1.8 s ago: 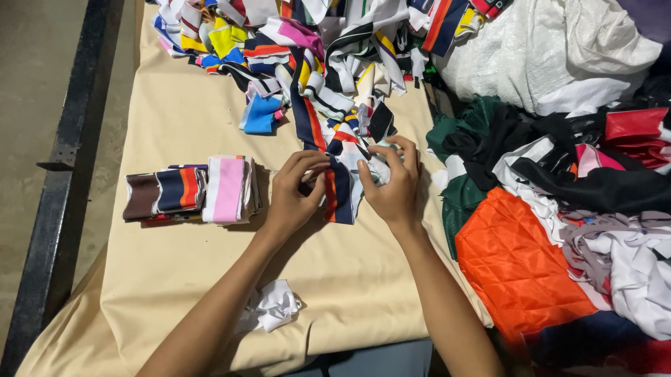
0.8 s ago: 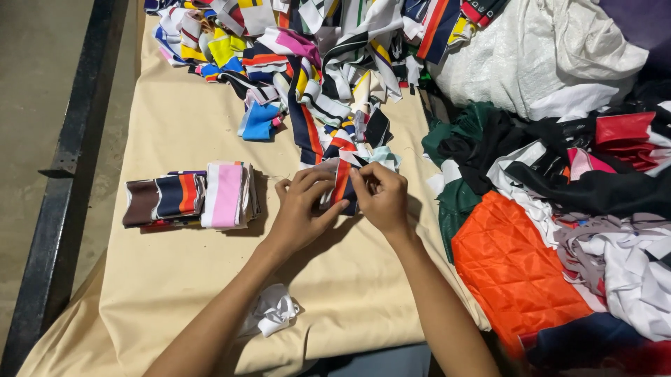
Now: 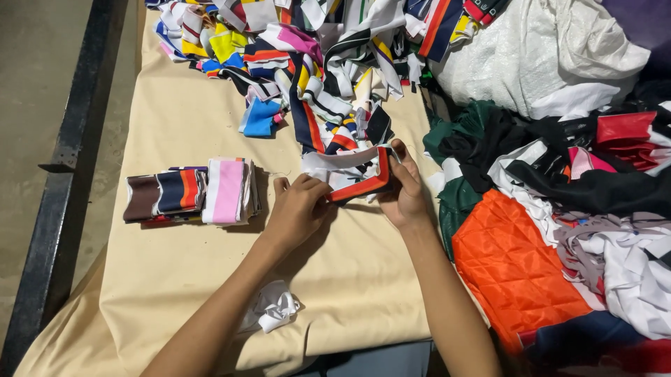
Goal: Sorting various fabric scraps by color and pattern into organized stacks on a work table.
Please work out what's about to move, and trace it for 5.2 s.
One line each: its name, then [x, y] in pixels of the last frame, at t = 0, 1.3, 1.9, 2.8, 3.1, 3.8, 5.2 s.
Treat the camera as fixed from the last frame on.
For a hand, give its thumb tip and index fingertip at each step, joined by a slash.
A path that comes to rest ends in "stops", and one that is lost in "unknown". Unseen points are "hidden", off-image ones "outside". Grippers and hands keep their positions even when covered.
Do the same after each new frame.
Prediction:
navy, orange and white striped fabric strip: [362, 182] [360, 196] [341, 187] [343, 189] [342, 188] [329, 188] [340, 199]
left hand: [329, 207]/[329, 200] [330, 187]/[338, 187] [316, 175]/[312, 149] [309, 169]/[311, 148] [329, 172]/[347, 170] [307, 168]/[304, 157] [323, 186]/[302, 141]
right hand: [391, 158]/[394, 142] [363, 160]/[343, 153] [339, 180]/[340, 185] [346, 174]/[337, 173] [344, 175]/[331, 147] [340, 183]/[342, 185] [342, 177]/[346, 171]

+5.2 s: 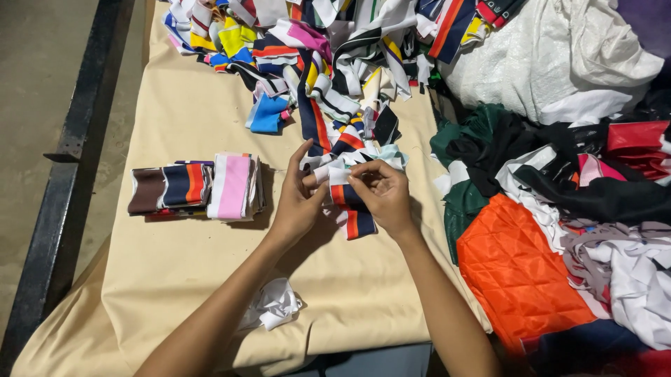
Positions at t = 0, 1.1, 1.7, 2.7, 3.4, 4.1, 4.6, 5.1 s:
navy, orange and white striped fabric strip: [346, 199] [319, 194] [325, 194] [325, 190] [330, 195] [342, 174] [362, 180] [364, 175]
left hand: [329, 185]/[309, 140] [298, 170]/[285, 139] [313, 169]/[304, 142] [309, 166]/[306, 161] [316, 171]/[311, 167] [318, 120]/[314, 118] [311, 114]/[306, 112] [301, 122]/[296, 124]
right hand: [349, 177]/[353, 171] [305, 160]/[317, 149] [323, 173]/[326, 171] [328, 163]/[328, 179] [334, 164]/[334, 176] [351, 173]/[352, 178] [394, 219]/[395, 233] [415, 216]/[425, 207]

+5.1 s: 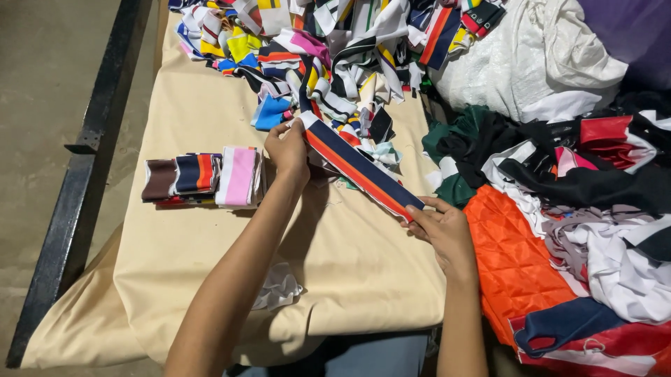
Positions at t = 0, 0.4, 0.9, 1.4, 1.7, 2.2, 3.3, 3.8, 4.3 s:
navy, orange and white striped fabric strip: [359, 171] [356, 173] [331, 166] [336, 172] [338, 173] [346, 188] [335, 182] [322, 165] [209, 171]
left hand: [300, 121]/[295, 124] [299, 124]/[294, 128] [326, 161]/[321, 162] [336, 173]/[334, 171] [339, 179]/[340, 175] [338, 169]/[355, 150] [338, 172]/[345, 177] [320, 161]/[317, 127] [198, 182]/[181, 157]
right hand: [406, 208]/[415, 200] [405, 202]/[410, 211] [333, 158]/[336, 166] [341, 159]/[339, 168] [340, 161]/[341, 168] [356, 170]/[352, 176] [334, 199]/[335, 198] [330, 165]/[331, 156] [217, 159]/[220, 148]

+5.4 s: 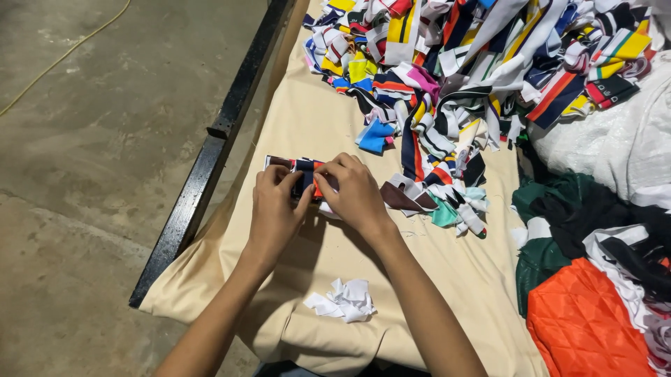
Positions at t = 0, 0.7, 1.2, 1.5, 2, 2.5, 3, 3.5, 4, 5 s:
brown and white fabric strip: [405, 195] [405, 195] [439, 190] [460, 198] [462, 214] [465, 211] [458, 207] [457, 201] [473, 215] [500, 215]
left hand: [311, 189]/[301, 175] [444, 226]/[438, 197] [420, 199]/[424, 189] [440, 200]/[439, 192] [440, 208]/[434, 204] [449, 203]/[447, 195] [430, 179]/[432, 183] [431, 177]/[437, 183] [443, 203]/[455, 198] [409, 199]/[420, 196]
right hand: [317, 176]/[317, 173] [463, 208]/[482, 201] [471, 206]/[499, 191] [436, 208]/[442, 200] [454, 202]/[451, 204] [445, 203]/[450, 200] [457, 198]/[453, 193] [448, 205]/[443, 204] [466, 201]/[459, 199] [494, 225]/[492, 193]

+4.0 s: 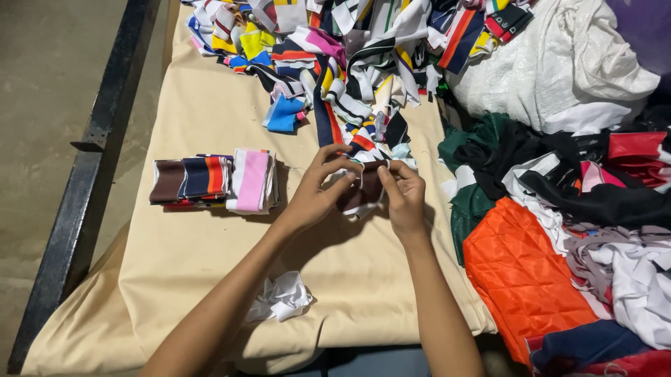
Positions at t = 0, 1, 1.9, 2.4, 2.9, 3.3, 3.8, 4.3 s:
brown and white fabric strip: [362, 186] [394, 179] [378, 164] [384, 167] [383, 172] [382, 174] [375, 170] [368, 166]
left hand: [353, 176]/[366, 167] [327, 177]/[338, 171] [342, 176]/[337, 175] [343, 198]/[347, 190] [357, 188]/[358, 178] [366, 200]/[375, 170] [356, 210]/[367, 201] [355, 184]/[346, 171]
right hand: [380, 168]/[373, 167] [409, 187]/[400, 155] [397, 170]/[397, 133] [393, 170]/[402, 138] [398, 168]/[400, 138] [391, 167]/[390, 139] [386, 166]/[382, 144] [385, 164]/[376, 166]

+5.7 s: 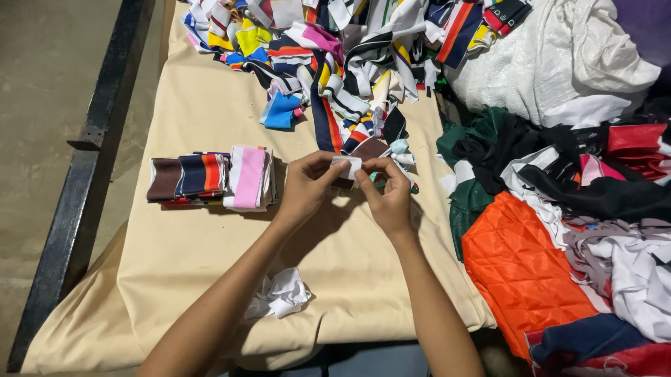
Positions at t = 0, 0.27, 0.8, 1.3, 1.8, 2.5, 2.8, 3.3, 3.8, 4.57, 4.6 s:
brown and white fabric strip: [358, 160] [354, 160] [352, 156] [353, 155] [355, 154] [370, 160] [361, 152] [339, 153] [329, 164] [341, 170] [342, 170]
left hand: [349, 163]/[348, 157] [338, 151]/[337, 147] [344, 137]/[341, 132] [314, 76]/[314, 80] [286, 85]/[285, 89] [369, 129]/[365, 128] [328, 81]/[329, 85] [278, 81]/[280, 86] [286, 102]/[287, 106] [338, 158]/[337, 154] [339, 158]/[338, 154]
right hand: [357, 170]/[363, 166] [347, 185]/[352, 184] [350, 183]/[378, 148] [368, 196]/[383, 218] [413, 201]/[397, 214] [350, 204]/[364, 160] [365, 193]/[354, 201] [376, 196]/[375, 207] [376, 185]/[371, 196] [348, 166]/[348, 172] [348, 166]/[348, 172]

